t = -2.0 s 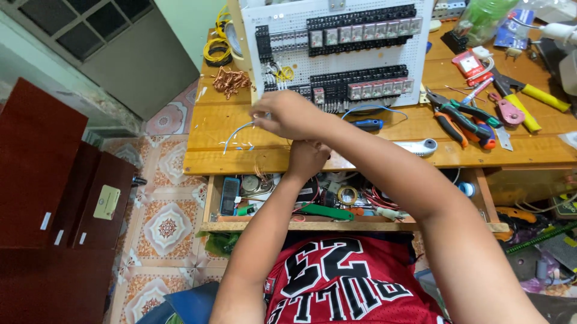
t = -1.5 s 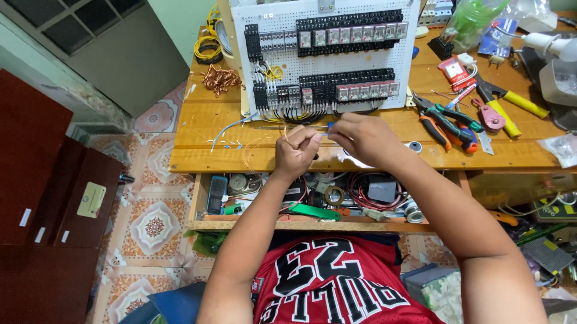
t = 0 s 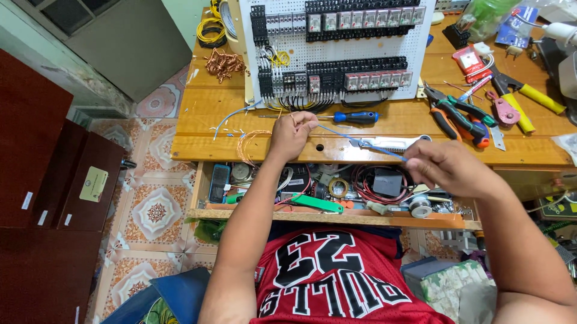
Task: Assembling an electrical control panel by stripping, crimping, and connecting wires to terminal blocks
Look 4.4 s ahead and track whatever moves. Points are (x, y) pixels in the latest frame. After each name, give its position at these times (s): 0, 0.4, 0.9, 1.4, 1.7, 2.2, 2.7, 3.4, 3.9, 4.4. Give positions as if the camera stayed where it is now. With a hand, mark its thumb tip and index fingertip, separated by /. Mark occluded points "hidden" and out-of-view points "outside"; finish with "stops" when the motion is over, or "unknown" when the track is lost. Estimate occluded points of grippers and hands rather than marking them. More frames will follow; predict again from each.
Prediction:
blue wire with stripped copper end: (347, 137) (352, 134) (358, 136) (358, 125) (351, 128) (346, 130) (350, 130) (322, 130) stops
silver and white utility knife: (388, 144) (388, 144) (388, 144) (388, 144) (388, 144) (383, 142) (386, 119) (318, 130) (308, 124) (314, 127)
right hand: (409, 163)/(412, 173) (412, 150)/(419, 149) (422, 158)/(433, 163) (420, 125)/(429, 125) (402, 130)/(407, 120) (384, 147)/(386, 132) (430, 128)/(418, 103) (336, 139)/(337, 130) (332, 132)/(326, 119) (331, 135)/(326, 123)

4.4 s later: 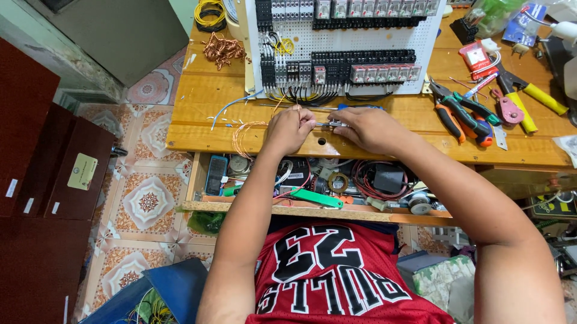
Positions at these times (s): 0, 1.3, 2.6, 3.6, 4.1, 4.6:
right hand: (335, 130)/(329, 117) (334, 130)/(325, 122) (323, 128)/(320, 127) stops

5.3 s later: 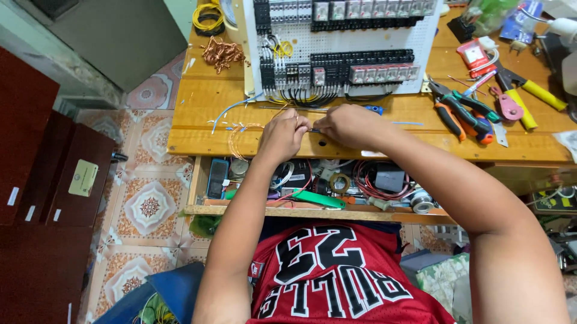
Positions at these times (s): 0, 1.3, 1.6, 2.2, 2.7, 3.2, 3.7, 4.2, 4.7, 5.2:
silver and white utility knife: hidden (354, 129) (361, 127) (366, 136) (375, 140) (378, 141) (373, 139) (324, 129) hidden hidden
right hand: (323, 130)/(319, 131) (326, 134)/(332, 134) (325, 135)/(334, 135) (328, 137)/(323, 134) (331, 140)/(323, 135) (335, 140)/(327, 134) (334, 137)/(328, 135) (328, 129)/(320, 126) (323, 128)/(319, 127) (322, 129)/(318, 128)

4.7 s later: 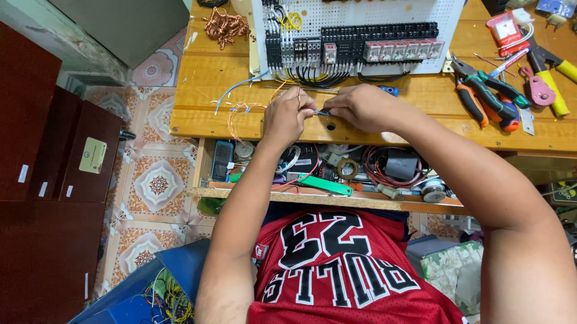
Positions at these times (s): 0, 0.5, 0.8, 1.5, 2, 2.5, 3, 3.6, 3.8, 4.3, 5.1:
blue wire with stripped copper end: (321, 112) (322, 114) (323, 113) (318, 106) (315, 104) (318, 119) stops
silver and white utility knife: hidden hidden hidden (339, 105) (336, 110) (339, 122) (336, 121) (337, 121) (338, 119) (334, 119) (333, 123)
left hand: (313, 112)/(313, 112) (314, 109)/(314, 110) (313, 109)/(312, 109) (311, 103)/(310, 102) (312, 98)/(302, 96) (314, 104)/(302, 99) (319, 111)/(309, 107) (312, 97)/(301, 98) (313, 96)/(303, 97) (313, 98)/(304, 100) (310, 93)/(298, 101)
right hand: (331, 110)/(327, 109) (330, 110)/(326, 109) (329, 112)/(325, 110) (327, 114)/(329, 108) (315, 120)/(319, 112) (317, 111)/(315, 100) (313, 115)/(316, 95) (317, 113)/(317, 91) (318, 108)/(319, 90) stops

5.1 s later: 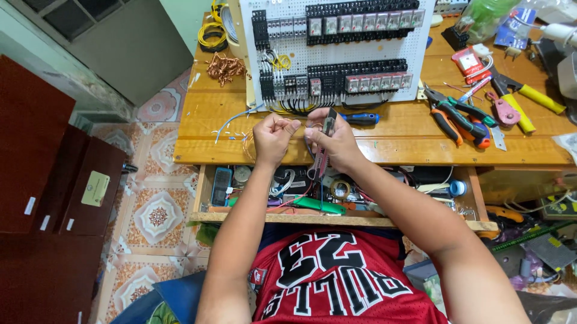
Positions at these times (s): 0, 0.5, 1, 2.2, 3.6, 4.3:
blue wire with stripped copper end: (307, 144) (317, 123) (316, 123) (326, 133) (309, 118) (278, 160)
silver and white utility knife: (323, 146) (342, 141) (345, 143) (376, 140) (398, 129) (404, 130)
left hand: (301, 120)/(291, 128) (305, 122)/(281, 123) (286, 116)/(276, 121) (308, 131)/(309, 130) (278, 104)/(278, 106) (245, 171)/(250, 168)
right hand: (306, 132)/(311, 117) (316, 129)/(323, 115) (319, 129)/(323, 117) (346, 143)/(347, 137) (363, 125)/(366, 111) (309, 152)/(306, 149)

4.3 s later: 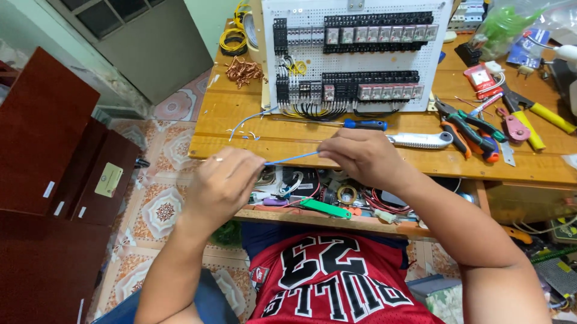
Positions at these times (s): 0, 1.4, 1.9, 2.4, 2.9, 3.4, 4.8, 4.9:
blue wire with stripped copper end: (291, 158) (342, 146) (345, 149) (346, 145) (347, 146) (349, 147) (314, 140) (314, 140)
silver and white utility knife: (415, 140) (415, 140) (415, 140) (415, 140) (415, 140) (414, 136) (330, 139) (327, 139)
left hand: (260, 167)/(265, 164) (315, 138)/(309, 140) (310, 137)/(304, 140) (311, 138)/(307, 140) (309, 141)/(308, 139) stops
right hand: (321, 153)/(319, 150) (375, 153)/(384, 156) (389, 161)/(392, 169) (392, 155)/(396, 164) (392, 153)/(397, 150) (410, 144)/(409, 124) (332, 146)/(333, 141) (325, 146)/(328, 140)

